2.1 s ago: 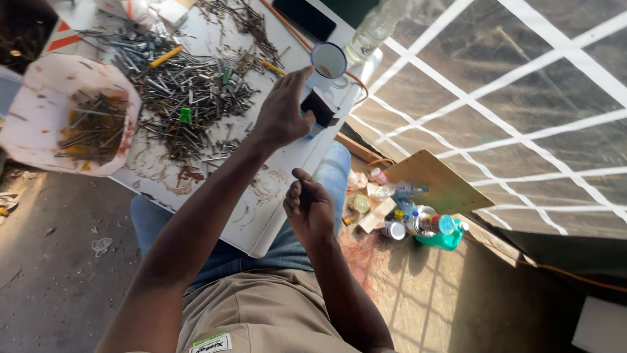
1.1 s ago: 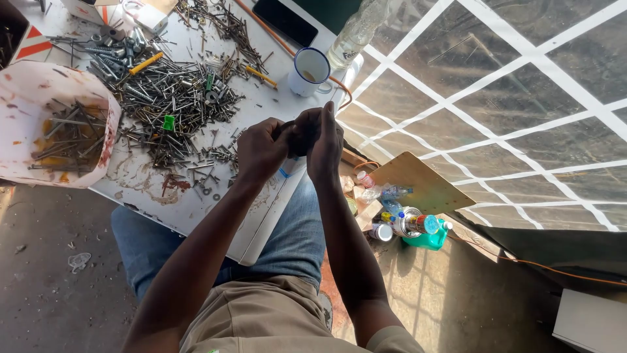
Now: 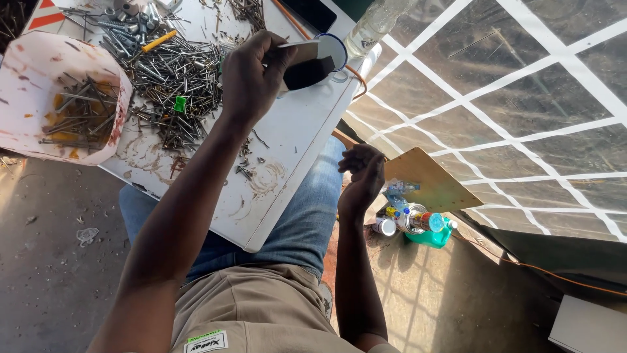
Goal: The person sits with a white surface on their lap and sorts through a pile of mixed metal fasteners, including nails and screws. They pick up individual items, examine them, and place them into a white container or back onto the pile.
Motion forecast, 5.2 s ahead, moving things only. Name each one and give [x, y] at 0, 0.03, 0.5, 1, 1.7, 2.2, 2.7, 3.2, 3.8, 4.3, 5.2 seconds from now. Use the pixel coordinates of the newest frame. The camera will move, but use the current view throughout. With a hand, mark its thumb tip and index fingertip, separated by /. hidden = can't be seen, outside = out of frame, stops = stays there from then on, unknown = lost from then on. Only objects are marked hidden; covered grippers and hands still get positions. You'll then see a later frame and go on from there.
small blue and white cardboard box: [305, 67] [307, 71] [311, 103] stops
left hand: [293, 52]/[288, 55] [296, 57]/[290, 60] [310, 88]/[308, 80] [275, 89]/[269, 87] [246, 167]/[248, 168] [191, 171]/[203, 196] [186, 177]/[202, 199] [188, 173]/[210, 187] [182, 173]/[201, 192] stops
right hand: [382, 158]/[355, 149] [372, 156]/[348, 152] [293, 153]/[297, 152] [290, 169]/[295, 165] [282, 170]/[276, 166] [237, 165]/[234, 161] [236, 165]/[236, 165] [225, 174]/[227, 169] [219, 190]/[225, 185] [224, 189]/[228, 190] [214, 167]/[218, 170]

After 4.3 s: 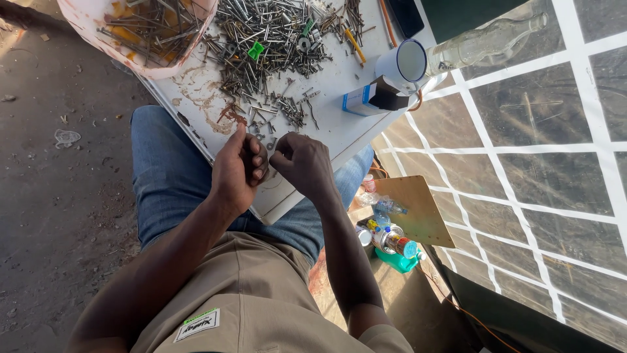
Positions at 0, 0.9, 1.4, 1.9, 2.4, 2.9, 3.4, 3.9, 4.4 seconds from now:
right hand: [276, 153]/[278, 155] [272, 127]/[274, 131] [257, 128]/[257, 123] [260, 128]/[262, 129] [277, 126]/[269, 120] [270, 122]/[263, 118] [271, 112]/[273, 111] [266, 122]/[268, 121] [269, 99]/[269, 95]

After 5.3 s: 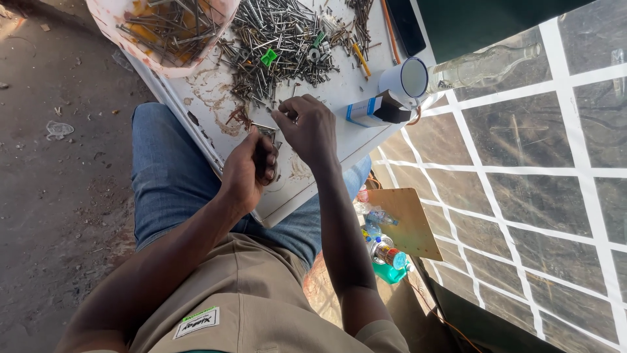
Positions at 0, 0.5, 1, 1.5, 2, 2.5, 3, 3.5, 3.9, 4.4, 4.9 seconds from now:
right hand: [278, 113]/[281, 111] [273, 112]/[277, 113] [278, 141]/[281, 138] [300, 141]/[296, 132] [305, 123]/[304, 111] [298, 107]/[293, 88] [287, 105]/[273, 95] [284, 112]/[282, 89] [279, 104]/[270, 99] [291, 111]/[292, 92] [284, 108]/[274, 93]

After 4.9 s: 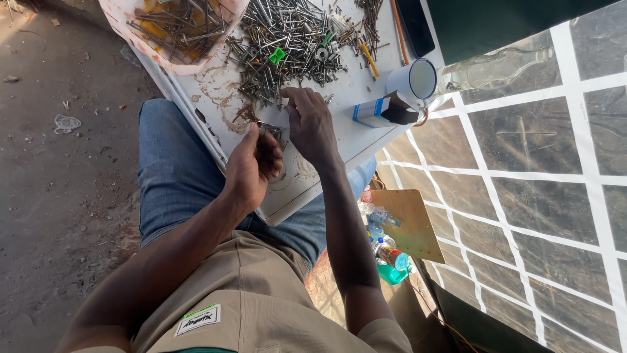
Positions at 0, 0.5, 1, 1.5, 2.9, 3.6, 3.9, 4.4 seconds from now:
handful of small screws: [265, 155] [265, 156] [267, 157] [262, 157] [262, 157] [264, 160] [260, 161] [300, 163]
left hand: [250, 126]/[273, 144] [252, 126]/[272, 144] [253, 125]/[274, 140] [248, 127]/[269, 143] [249, 126]/[271, 148] [251, 125]/[272, 149] [246, 127]/[269, 149] [292, 128]/[307, 154]
right hand: [292, 108]/[282, 93] [291, 114]/[286, 79] [290, 133]/[283, 101] [280, 107]/[273, 93] [279, 101]/[274, 85] [258, 100]/[249, 82] [261, 104]/[254, 91] [313, 147]/[290, 144]

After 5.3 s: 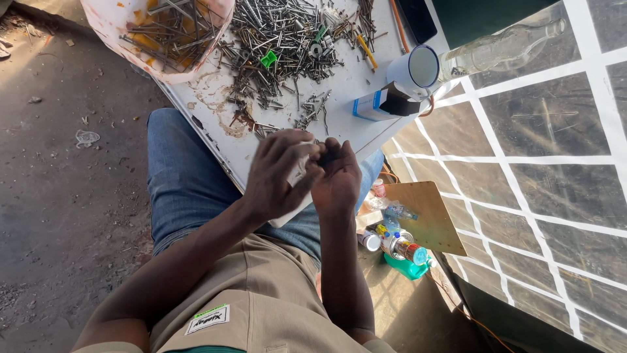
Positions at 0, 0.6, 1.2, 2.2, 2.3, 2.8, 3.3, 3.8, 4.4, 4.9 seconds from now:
small metal screw: hidden hidden hidden hidden hidden hidden [294, 141] [293, 143] [293, 140] [291, 52]
left hand: [321, 175]/[319, 150] [258, 117]/[256, 122] [260, 118]/[260, 124] [246, 114]/[248, 111] [249, 114]/[249, 109] [254, 111]/[247, 113] [271, 122]/[265, 123] [289, 141]/[291, 140] [290, 139]/[290, 135] [289, 55]/[290, 50]
right hand: [349, 144]/[332, 145] [405, 89]/[397, 112] [394, 100]/[387, 92] [403, 91]/[394, 85] [405, 94]/[394, 91] [303, 146]/[296, 142] [297, 143]/[295, 138] [298, 143]/[295, 137] [294, 145]/[295, 139] [297, 146]/[294, 150]

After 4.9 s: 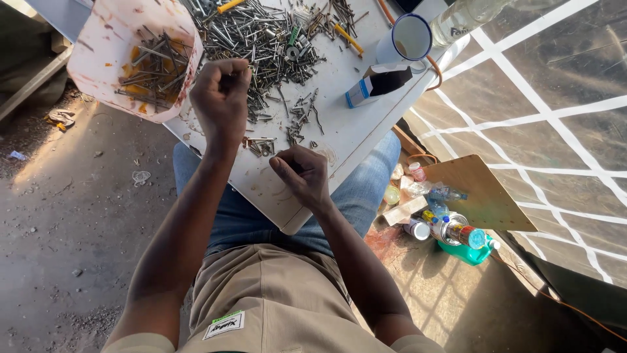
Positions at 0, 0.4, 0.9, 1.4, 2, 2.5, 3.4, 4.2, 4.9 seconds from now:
large flat washer: [292, 53] [294, 62] [297, 72] [305, 97] [302, 97] [302, 97] [302, 97] [302, 97] hidden
pile of mixed nails and screws: [257, 51] [257, 51] [265, 79] [265, 86] [263, 94] stops
dark green wall plug: [294, 35] [294, 35] [296, 54] [293, 58] stops
left hand: [248, 70]/[246, 65] outside [294, 78]/[288, 56] [292, 125]/[294, 118] [239, 123]/[242, 106] [237, 123]/[242, 111] [245, 133]/[241, 120] [292, 157]/[289, 157] [268, 144]/[266, 145]
right hand: [269, 157]/[271, 161] [280, 162]/[280, 164] [281, 160]/[280, 164] [275, 153]/[275, 162] [278, 150]/[277, 158] [270, 132]/[273, 128] [278, 120]/[278, 119] [305, 127]/[304, 142] [281, 110]/[278, 107]

